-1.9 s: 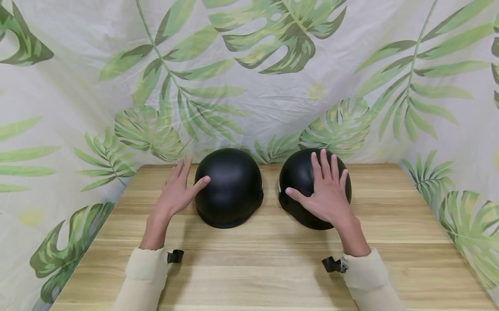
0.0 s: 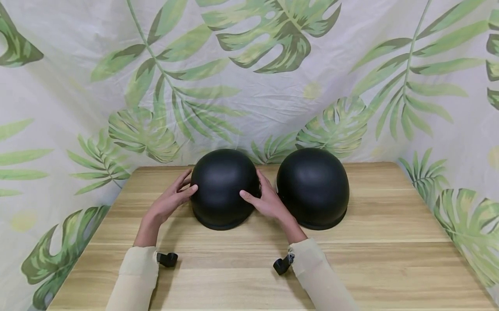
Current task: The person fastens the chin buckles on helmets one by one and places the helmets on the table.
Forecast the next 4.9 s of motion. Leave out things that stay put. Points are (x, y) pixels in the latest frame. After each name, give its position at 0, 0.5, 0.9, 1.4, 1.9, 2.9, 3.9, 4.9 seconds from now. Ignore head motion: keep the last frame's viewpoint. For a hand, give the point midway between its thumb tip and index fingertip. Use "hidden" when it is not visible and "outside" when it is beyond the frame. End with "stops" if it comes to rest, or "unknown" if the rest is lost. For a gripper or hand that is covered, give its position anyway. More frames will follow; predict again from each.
black helmet: (225, 188) (224, 188) (221, 188) (220, 184) (219, 182) (214, 180) (212, 180) (225, 180)
left hand: (186, 177) (187, 177) (184, 172) (184, 171) (184, 170) (182, 165) (186, 159) (208, 167)
right hand: (241, 179) (240, 179) (238, 180) (240, 176) (240, 176) (238, 171) (228, 181) (237, 172)

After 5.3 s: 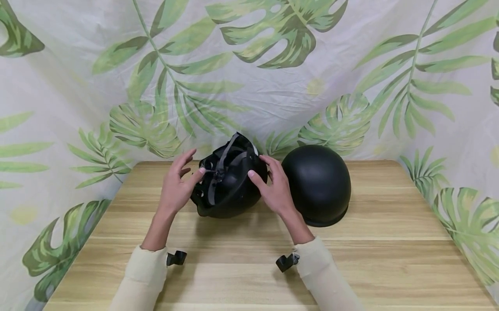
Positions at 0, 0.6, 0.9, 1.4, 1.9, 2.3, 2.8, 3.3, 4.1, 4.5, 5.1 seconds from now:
left hand: (192, 159) (190, 171) (189, 168) (183, 165) (180, 165) (182, 166) (186, 169) (181, 169) (170, 167) (171, 167) (182, 172)
right hand: (246, 164) (254, 160) (255, 162) (254, 170) (255, 169) (255, 171) (258, 174) (258, 175) (207, 160) (191, 160) (198, 169)

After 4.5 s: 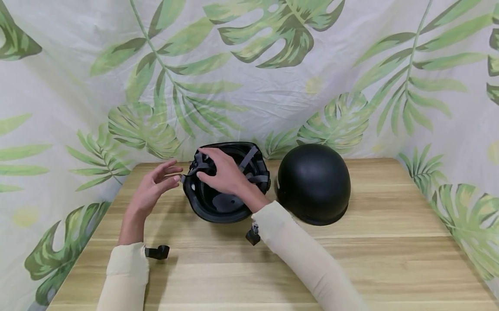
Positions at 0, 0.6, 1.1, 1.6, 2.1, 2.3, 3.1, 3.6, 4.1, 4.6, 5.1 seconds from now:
black helmet: (226, 181) (231, 185) (231, 183) (225, 178) (225, 179) (227, 179) (234, 177) (234, 178) stops
left hand: (171, 168) (182, 173) (180, 170) (172, 162) (183, 164) (185, 164) (205, 161) (208, 165) (210, 169) (214, 172) (215, 172)
right hand: (190, 160) (198, 170) (200, 164) (212, 159) (224, 165) (224, 171) stops

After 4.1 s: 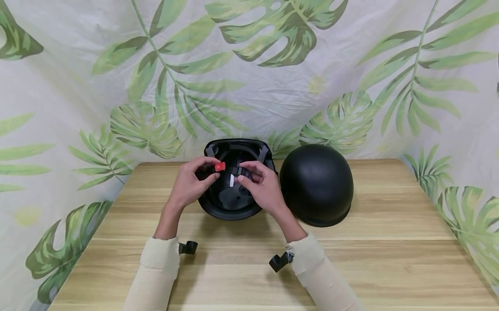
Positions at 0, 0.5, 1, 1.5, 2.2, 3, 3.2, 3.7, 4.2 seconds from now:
left hand: (211, 169) (215, 172) (216, 172) (217, 174) (220, 177) (222, 181) (223, 182) (213, 175) (200, 164)
right hand: (230, 171) (229, 172) (229, 172) (228, 173) (228, 175) (233, 179) (233, 180) (249, 164) (259, 163)

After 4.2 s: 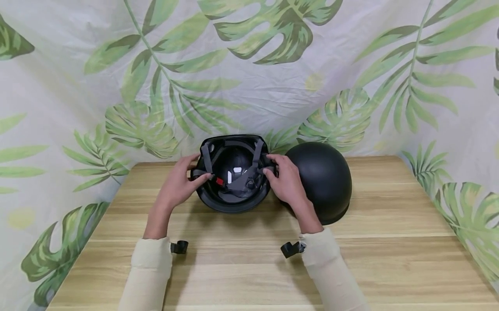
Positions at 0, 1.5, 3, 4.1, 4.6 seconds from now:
black helmet: (232, 174) (222, 172) stops
left hand: (197, 164) (181, 159) stops
right hand: (257, 162) (248, 178) (243, 189) (232, 171) (208, 158)

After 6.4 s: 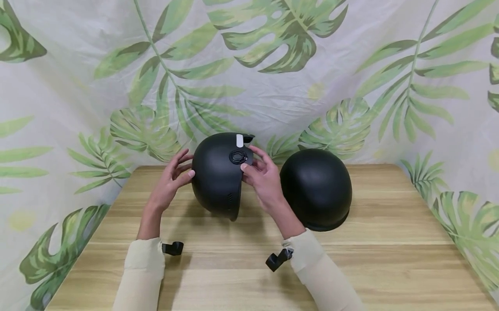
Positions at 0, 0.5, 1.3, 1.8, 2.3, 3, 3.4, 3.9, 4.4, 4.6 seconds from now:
black helmet: (222, 174) (227, 174) (228, 176) (227, 178) (227, 183) (222, 187) (226, 188) stops
left hand: (183, 160) (191, 160) (187, 160) (188, 160) (190, 163) (190, 166) (194, 170) (193, 172) stops
right hand: (236, 156) (245, 158) (252, 167) (249, 167) (247, 171) (242, 176) stops

